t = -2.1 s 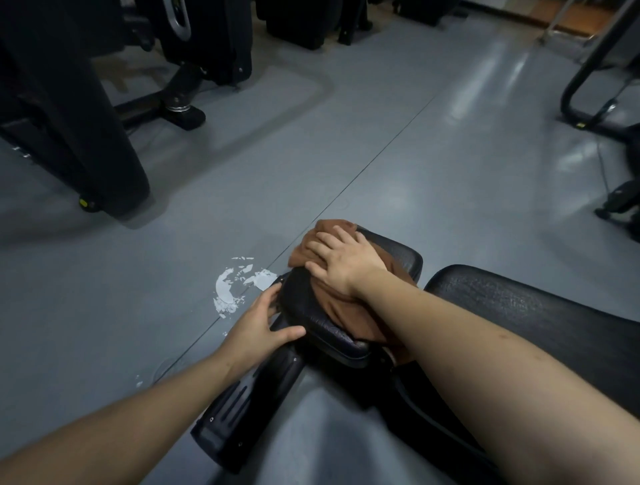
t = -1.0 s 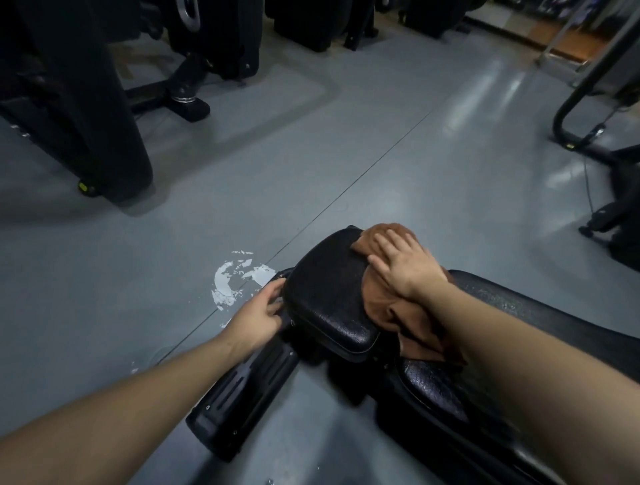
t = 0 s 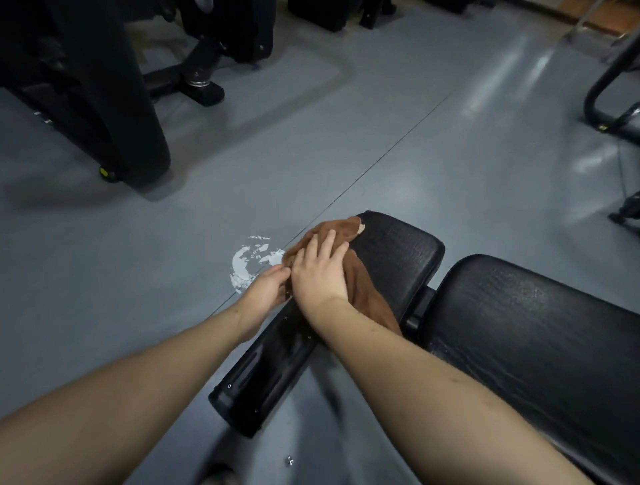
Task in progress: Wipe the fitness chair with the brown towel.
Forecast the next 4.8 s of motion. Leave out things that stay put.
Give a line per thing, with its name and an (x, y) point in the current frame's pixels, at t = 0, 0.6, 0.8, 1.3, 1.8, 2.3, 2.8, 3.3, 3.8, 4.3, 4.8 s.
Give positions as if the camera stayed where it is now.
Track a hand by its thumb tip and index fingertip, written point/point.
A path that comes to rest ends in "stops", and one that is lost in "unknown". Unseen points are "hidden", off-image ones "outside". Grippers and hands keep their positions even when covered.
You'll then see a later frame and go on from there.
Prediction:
brown towel: (345, 272) (364, 294) (367, 297) (358, 280) (356, 258) (402, 264) (405, 265) (354, 248) (367, 290) (408, 265) (391, 307)
left hand: (287, 273)/(303, 269) (320, 300)/(321, 277) (291, 305)/(310, 276) (295, 275)/(309, 275) (309, 274)/(316, 275) (310, 278)/(317, 270) (312, 276)/(317, 270) (313, 278)/(315, 270) (317, 293)/(293, 258) (311, 291)/(301, 263) (315, 290)/(305, 266)
right hand: (298, 265)/(307, 240) (339, 335)/(328, 267) (347, 339)/(332, 271) (298, 297)/(294, 274) (327, 223)/(338, 222) (396, 212)/(413, 224) (393, 212)/(408, 225) (315, 236)/(321, 238) (327, 279)/(327, 252) (414, 227)/(432, 235) (369, 277)/(408, 262)

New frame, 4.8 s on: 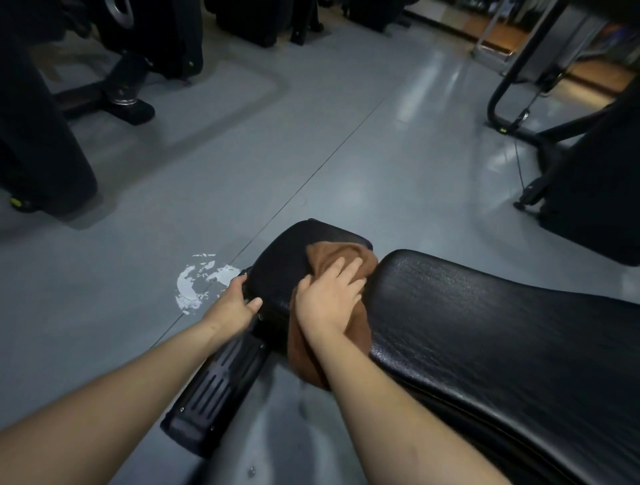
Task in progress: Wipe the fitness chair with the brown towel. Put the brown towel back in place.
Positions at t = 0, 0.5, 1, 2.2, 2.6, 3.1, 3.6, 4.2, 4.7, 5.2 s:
brown towel: (330, 305) (295, 288) (303, 299) (320, 309) (377, 368) (536, 387) outside hidden hidden hidden
left hand: (258, 299)/(247, 277) (255, 303)/(248, 280) (253, 305)/(252, 283) (276, 306)/(271, 266) (406, 389)/(364, 281) outside outside unknown
right hand: (308, 280)/(341, 262) (249, 298)/(252, 263) (271, 318)/(264, 277) (293, 288)/(292, 283) (374, 290)/(359, 287) outside unknown

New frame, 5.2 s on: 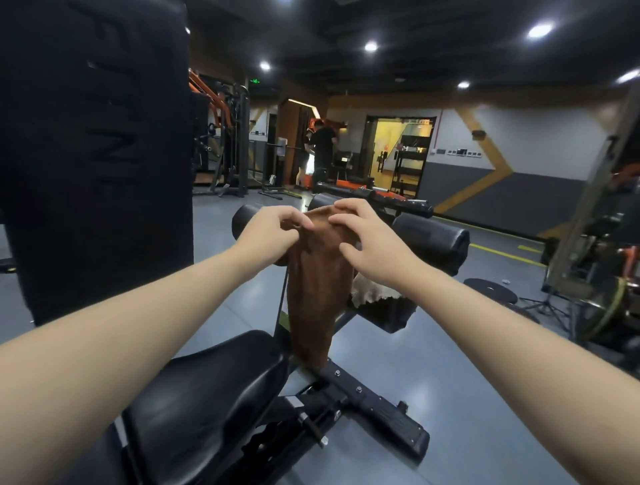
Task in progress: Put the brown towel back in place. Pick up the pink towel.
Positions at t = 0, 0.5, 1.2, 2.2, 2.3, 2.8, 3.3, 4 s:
brown towel: (320, 285) (330, 267) (327, 289) (336, 267) stops
pink towel: (372, 288) (372, 288) (379, 277) (226, 480) outside outside (196, 455) (195, 439)
left hand: (292, 233)/(314, 228) (351, 223)/(350, 194) (374, 243)/(378, 237) (176, 382)/(173, 392) (106, 416)/(106, 431) (93, 461)/(74, 456) (156, 411)/(150, 409) (143, 422)/(157, 415)
right hand: (338, 243)/(328, 218) (365, 223)/(365, 200) (370, 267)/(377, 240) (207, 364)/(224, 388) (152, 399)/(172, 436) (98, 481)/(87, 482) (207, 390)/(205, 387) (167, 458)/(180, 420)

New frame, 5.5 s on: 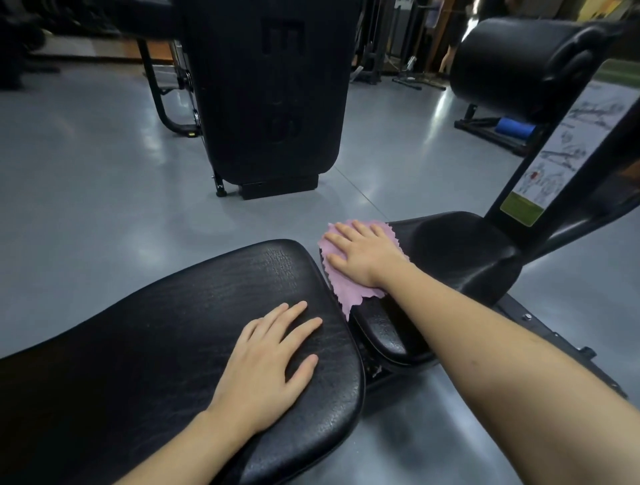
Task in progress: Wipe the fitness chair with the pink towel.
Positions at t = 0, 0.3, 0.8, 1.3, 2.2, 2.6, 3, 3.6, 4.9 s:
pink towel: (358, 262) (364, 270) (392, 299) (400, 271) (449, 267) (399, 320) (395, 322) (444, 305) (408, 328)
left hand: (311, 355)/(318, 319) (310, 356)/(315, 321) (312, 356)/(316, 322) (324, 336)/(319, 315) stops
right hand: (330, 252)/(328, 230) (337, 265)/(335, 239) (363, 292)/(359, 258) (371, 262)/(370, 235) (419, 256)/(422, 229) (370, 328)/(364, 292) (377, 364)/(372, 312) (435, 329)/(421, 283) (423, 416)/(388, 325)

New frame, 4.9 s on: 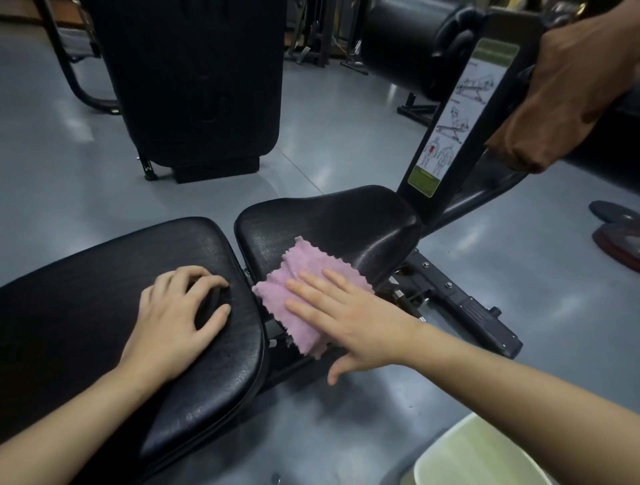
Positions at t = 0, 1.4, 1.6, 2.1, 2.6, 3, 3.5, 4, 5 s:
pink towel: (312, 295) (360, 235) (363, 234) (312, 273) (283, 271) (274, 260) (264, 234) (270, 215) (366, 219)
right hand: (326, 375)/(292, 294) (374, 294)/(346, 222) (378, 295)/(350, 221) (313, 341)/(296, 264) (260, 316)/(243, 249) (254, 290)/(238, 245) (231, 238)/(236, 214) (246, 203)/(265, 212) (337, 222)/(343, 194)

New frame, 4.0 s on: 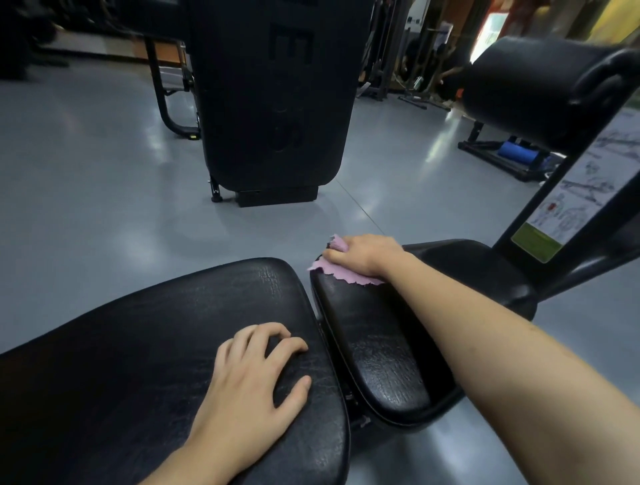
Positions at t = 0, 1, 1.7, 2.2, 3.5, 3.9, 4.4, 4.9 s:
pink towel: (348, 263) (465, 284) (443, 310) (456, 294) (274, 450) (266, 423) (262, 369) (245, 293)
left hand: (303, 380)/(304, 354) (304, 381)/(301, 355) (304, 382)/(302, 354) (304, 380)/(302, 353) (215, 403)/(234, 381) outside/(133, 442) outside/(99, 447) outside/(101, 445)
right hand: (325, 249)/(340, 258) (430, 284)/(435, 250) (425, 306)/(408, 273) (435, 289)/(425, 259) outside/(222, 428) outside/(229, 392) (212, 412)/(225, 340) (207, 309)/(215, 272)

